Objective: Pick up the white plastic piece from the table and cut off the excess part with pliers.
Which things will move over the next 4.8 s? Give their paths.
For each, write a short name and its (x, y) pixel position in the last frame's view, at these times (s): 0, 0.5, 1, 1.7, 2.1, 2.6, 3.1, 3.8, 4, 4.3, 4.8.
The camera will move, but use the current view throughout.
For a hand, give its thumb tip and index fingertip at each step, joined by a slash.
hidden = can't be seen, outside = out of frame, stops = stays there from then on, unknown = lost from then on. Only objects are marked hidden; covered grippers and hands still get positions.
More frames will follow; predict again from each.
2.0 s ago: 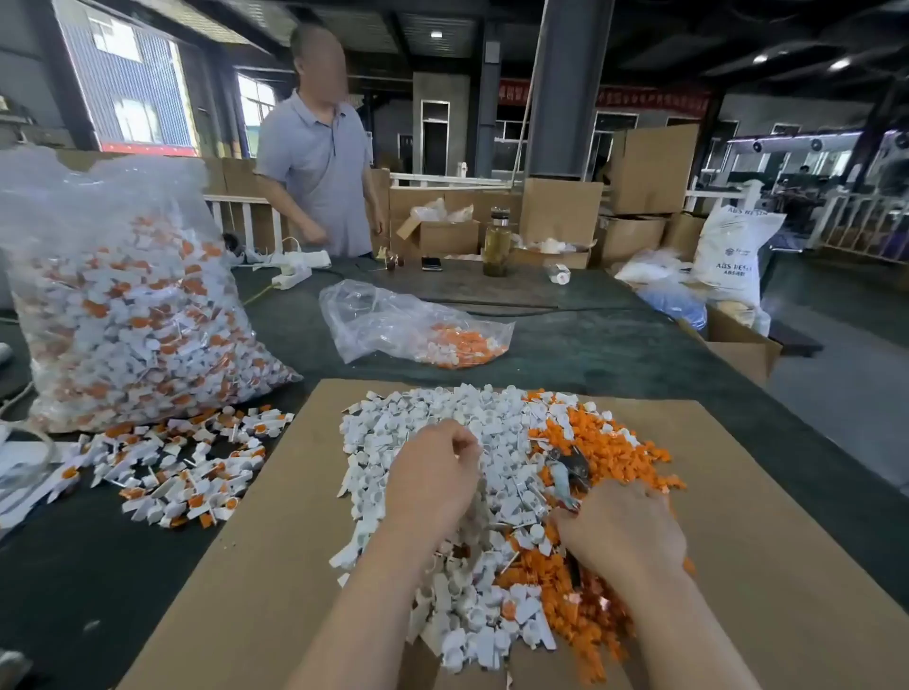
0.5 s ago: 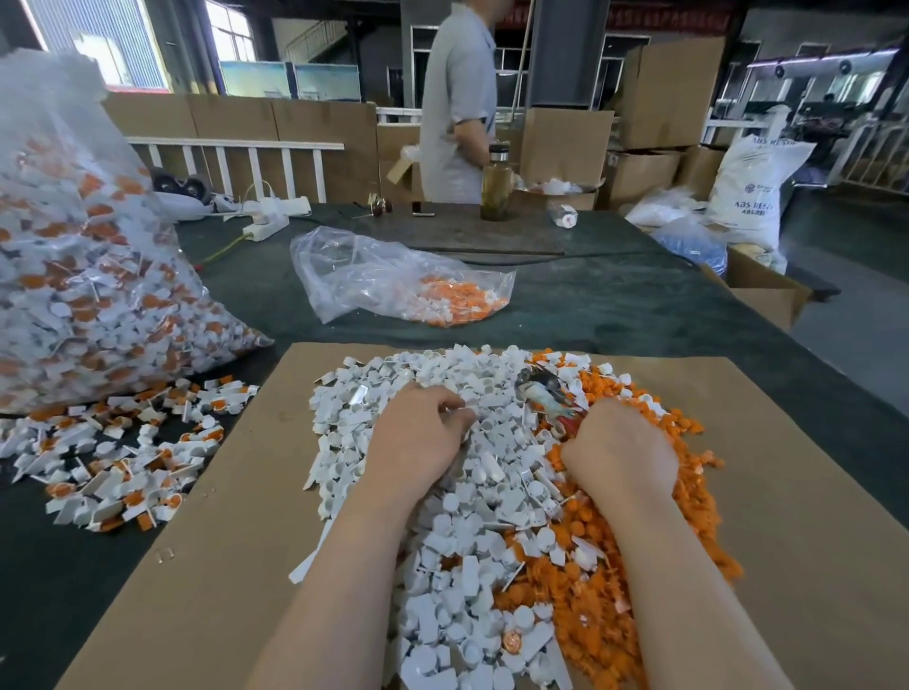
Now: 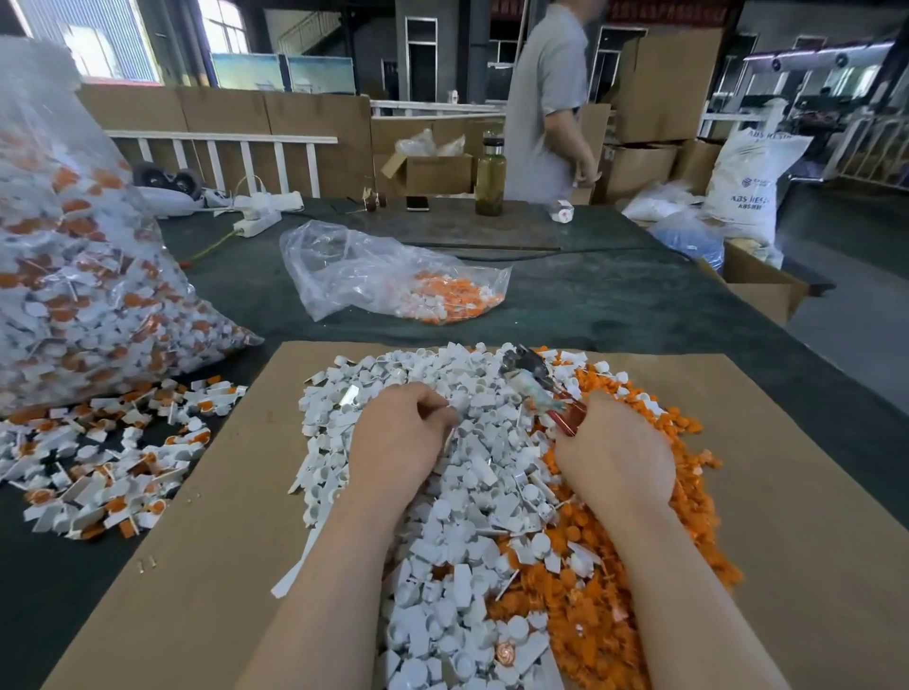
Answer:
red-handled pliers wrapped in tape: (543, 396) (521, 370) (510, 371) (529, 357) (529, 356) (524, 356) (526, 353) (530, 358) (525, 349) (527, 351) (516, 373)
small white plastic piece: hidden hidden hidden (477, 397) (489, 387) (504, 384) (493, 386) (464, 370) (478, 378) (493, 384) (441, 361)
small orange plastic piece: hidden hidden hidden (506, 397) (509, 387) (513, 385) (505, 386) (479, 371) (492, 381) (503, 385) (455, 362)
left hand: (450, 405)/(450, 413) (446, 395)/(452, 386) (477, 406)/(463, 412) (484, 400)/(474, 394) (504, 398)/(493, 387) (517, 384)/(514, 383) (505, 389)/(503, 386) (477, 376)/(469, 368) (490, 379)/(481, 377) (502, 386)/(498, 383) (451, 365)/(446, 361)
right hand: (569, 420)/(583, 423) (511, 399)/(527, 407) (509, 401)/(518, 392) (512, 393)/(513, 383) (517, 391)/(521, 384) (519, 393)/(527, 387) (511, 393)/(507, 399) (510, 401)/(509, 395) (506, 383)/(509, 396) (509, 382)/(511, 400) (501, 413)/(521, 413)

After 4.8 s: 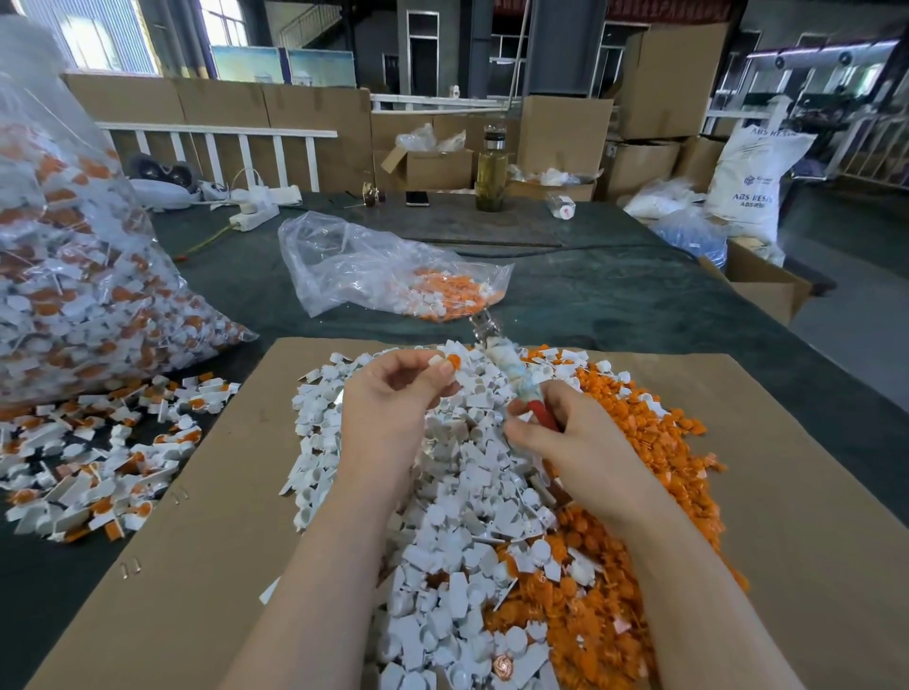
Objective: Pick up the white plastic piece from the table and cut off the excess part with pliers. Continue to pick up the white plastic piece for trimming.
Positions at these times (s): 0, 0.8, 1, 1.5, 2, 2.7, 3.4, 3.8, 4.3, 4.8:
red-handled pliers wrapped in tape: (517, 373) (491, 398) (489, 399) (544, 375) (573, 399) (553, 409) (559, 350) (567, 346) (536, 353) (533, 355)
small white plastic piece: (439, 360) (424, 354) (422, 354) (214, 386) hidden hidden hidden hidden hidden hidden
small orange plastic piece: (453, 361) (439, 353) (436, 352) (229, 386) hidden hidden hidden hidden hidden hidden
small white plastic piece: hidden hidden hidden hidden hidden hidden (436, 395) (490, 384) (504, 383) (506, 388)
left hand: (449, 364)/(444, 360) (439, 361)/(433, 353) (436, 360)/(431, 352) (211, 389)/(206, 382) (203, 426)/(176, 407) (417, 426)/(426, 415) (439, 396)/(435, 387) (498, 398)/(489, 391) (512, 390)/(512, 390) (509, 388)/(518, 391)
right hand: (500, 414)/(522, 415) (504, 438)/(502, 432) (508, 439)/(504, 443) (545, 400)/(558, 423) (588, 425)/(604, 442) (586, 432)/(600, 447) (532, 395)/(530, 391) (530, 386)/(528, 385) (523, 383)/(528, 375) (524, 390)/(526, 401)

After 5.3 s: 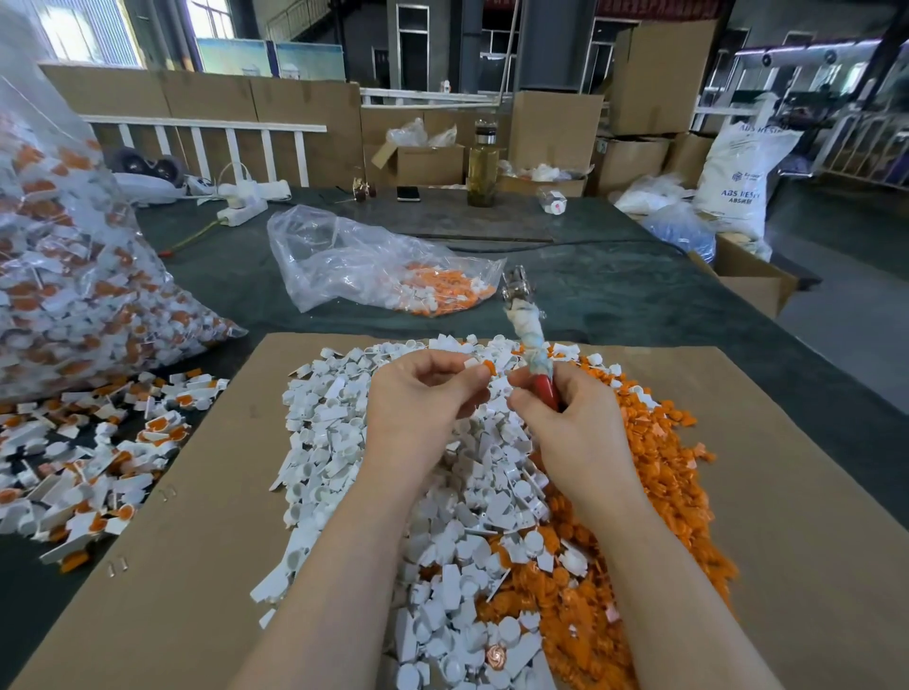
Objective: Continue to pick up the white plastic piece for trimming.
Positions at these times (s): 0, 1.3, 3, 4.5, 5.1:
red-handled pliers wrapped in tape: (531, 341) (514, 363) (569, 397) (558, 339) (517, 349)
small white plastic piece: (474, 364) (436, 344) hidden hidden hidden
small orange plastic piece: (489, 367) (452, 346) hidden hidden hidden
left hand: (486, 369)/(477, 369) (448, 350)/(443, 345) (235, 413)/(198, 403) (505, 400)/(507, 395) (496, 397)/(508, 382)
right hand: (512, 383)/(510, 384) (497, 408)/(509, 416) (581, 428)/(594, 432) (518, 374)/(516, 382) (501, 387)/(505, 368)

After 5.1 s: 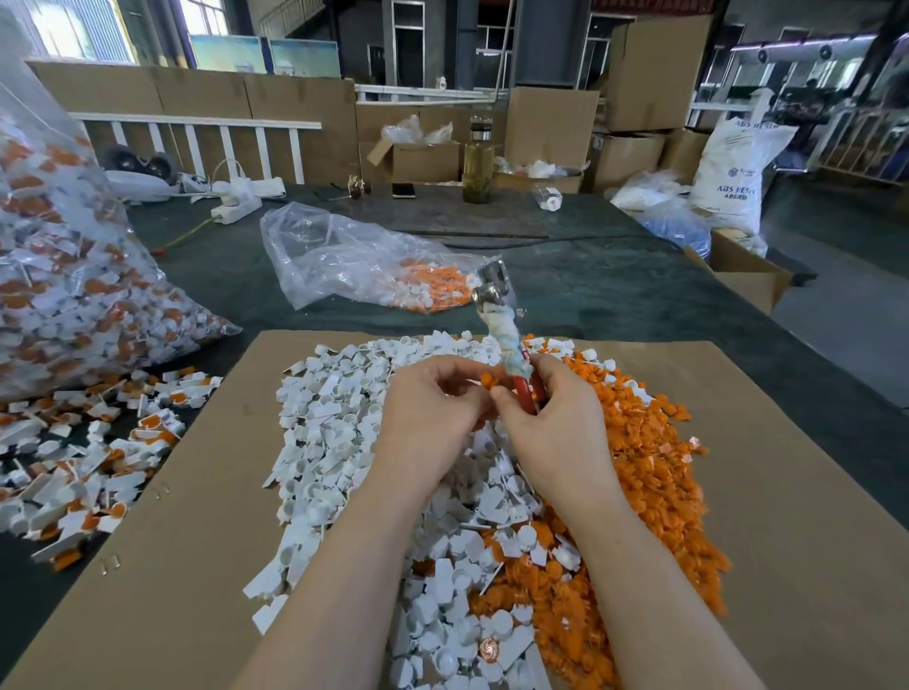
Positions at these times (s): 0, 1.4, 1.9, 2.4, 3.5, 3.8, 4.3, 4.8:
red-handled pliers wrapped in tape: (510, 343) (524, 344) (541, 330) (534, 334) (495, 391) (482, 392) (515, 372) (572, 387)
small white plastic piece: (476, 381) (501, 378) (481, 362) (490, 360) (421, 339) (416, 339) (254, 364) hidden
small orange plastic piece: (487, 378) (509, 380) (497, 366) (504, 363) (436, 340) (430, 340) hidden hidden
left hand: (489, 391)/(500, 376) (501, 382)/(508, 373) (495, 368)/(484, 362) (499, 368)/(490, 359) (439, 347)/(431, 341) (429, 350)/(424, 342) (275, 362)/(266, 356) (249, 362)/(241, 345)
right hand: (494, 381)/(498, 362) (515, 379)/(524, 356) (515, 361)/(519, 376) (508, 361)/(521, 394) (481, 435)/(497, 433) (495, 430)/(481, 439) (520, 403)/(529, 417) (592, 422)/(612, 427)

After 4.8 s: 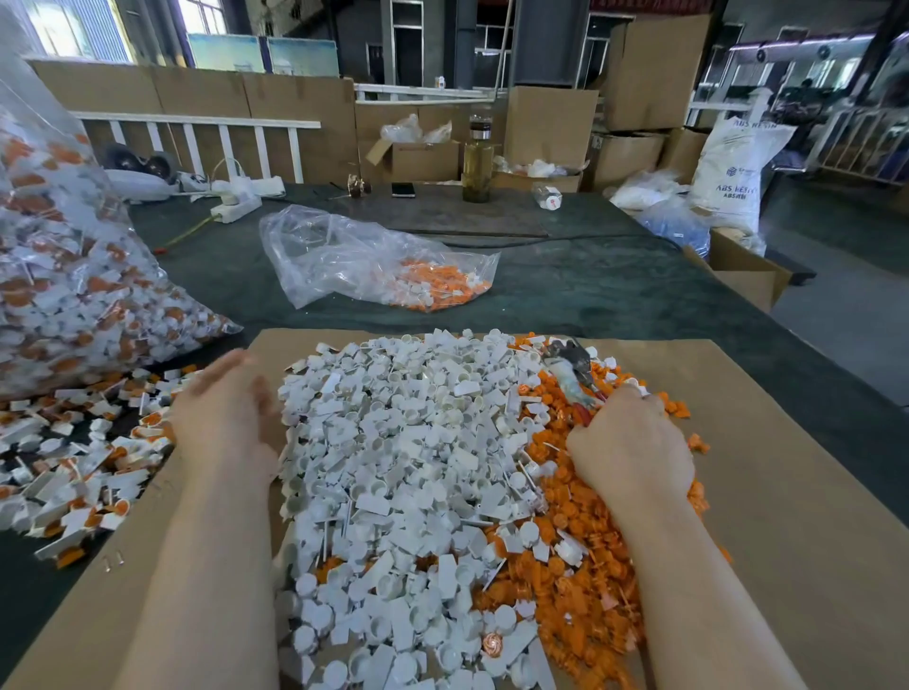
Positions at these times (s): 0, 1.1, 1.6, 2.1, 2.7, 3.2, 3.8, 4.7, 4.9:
red-handled pliers wrapped in tape: (572, 384) (558, 364) (535, 342) (534, 340) (537, 342) (533, 339) (542, 330) (544, 339) (530, 338)
small white plastic piece: hidden (453, 396) (470, 382) (473, 364) (504, 364) (502, 369) (492, 361) (461, 350) (481, 362)
small orange plastic piece: hidden hidden (510, 386) (499, 369) (514, 364) (511, 369) (506, 364) (478, 350) (497, 364)
left hand: (251, 360)/(243, 343) (460, 397)/(443, 396) (474, 387)/(464, 378) (487, 375)/(478, 368) (513, 370)/(514, 373) (506, 369)/(511, 373) (504, 361)/(496, 364) (473, 357)/(466, 357) (492, 366)/(484, 369)
right hand: (592, 419)/(613, 423) (551, 381)/(571, 398) (518, 379)/(523, 385) (503, 368)/(514, 370) (515, 362)/(532, 353) (514, 366)/(526, 376) (519, 367)/(511, 374) (521, 375)/(524, 386) (509, 370)/(512, 360)

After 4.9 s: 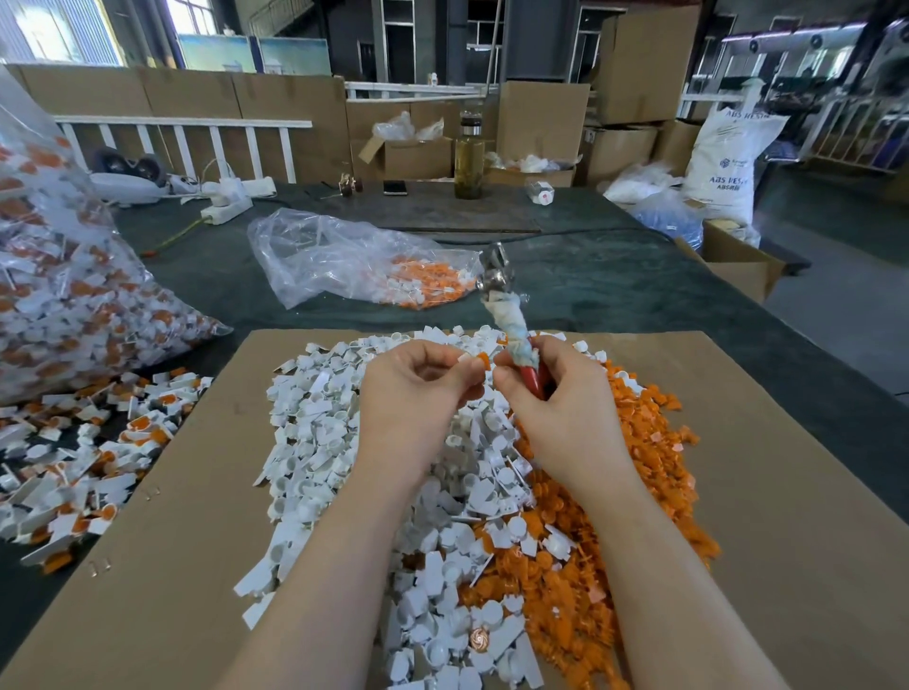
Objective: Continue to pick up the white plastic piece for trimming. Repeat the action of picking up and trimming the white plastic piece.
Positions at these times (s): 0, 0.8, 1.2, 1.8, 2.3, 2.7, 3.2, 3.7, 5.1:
red-handled pliers wrapped in tape: (516, 333) (497, 369) (488, 379) (514, 362) (556, 378) (538, 398) (545, 376) (559, 324) (527, 336)
small white plastic piece: (467, 359) (424, 335) (420, 333) (245, 368) hidden hidden hidden hidden hidden
small orange plastic piece: (483, 360) (440, 335) (434, 331) hidden hidden hidden hidden hidden hidden
small white plastic piece: hidden hidden hidden hidden hidden hidden (342, 384) (467, 372) (495, 362)
small orange plastic piece: hidden hidden hidden hidden hidden hidden hidden (532, 370) (506, 365)
left hand: (479, 363)/(470, 365) (437, 341)/(432, 342) (432, 341)/(429, 340) (244, 369)/(245, 361) (233, 393)/(240, 380) (318, 412)/(322, 402) (339, 379)/(341, 372) (470, 371)/(468, 372) (500, 374)/(495, 364)
right hand: (495, 366)/(498, 356) (481, 417)/(500, 410) (488, 431)/(487, 427) (515, 388)/(537, 406) (564, 400)/(580, 415) (565, 416)/(580, 430) (566, 408)/(573, 413) (538, 367)/(531, 358) (509, 368)/(526, 360)

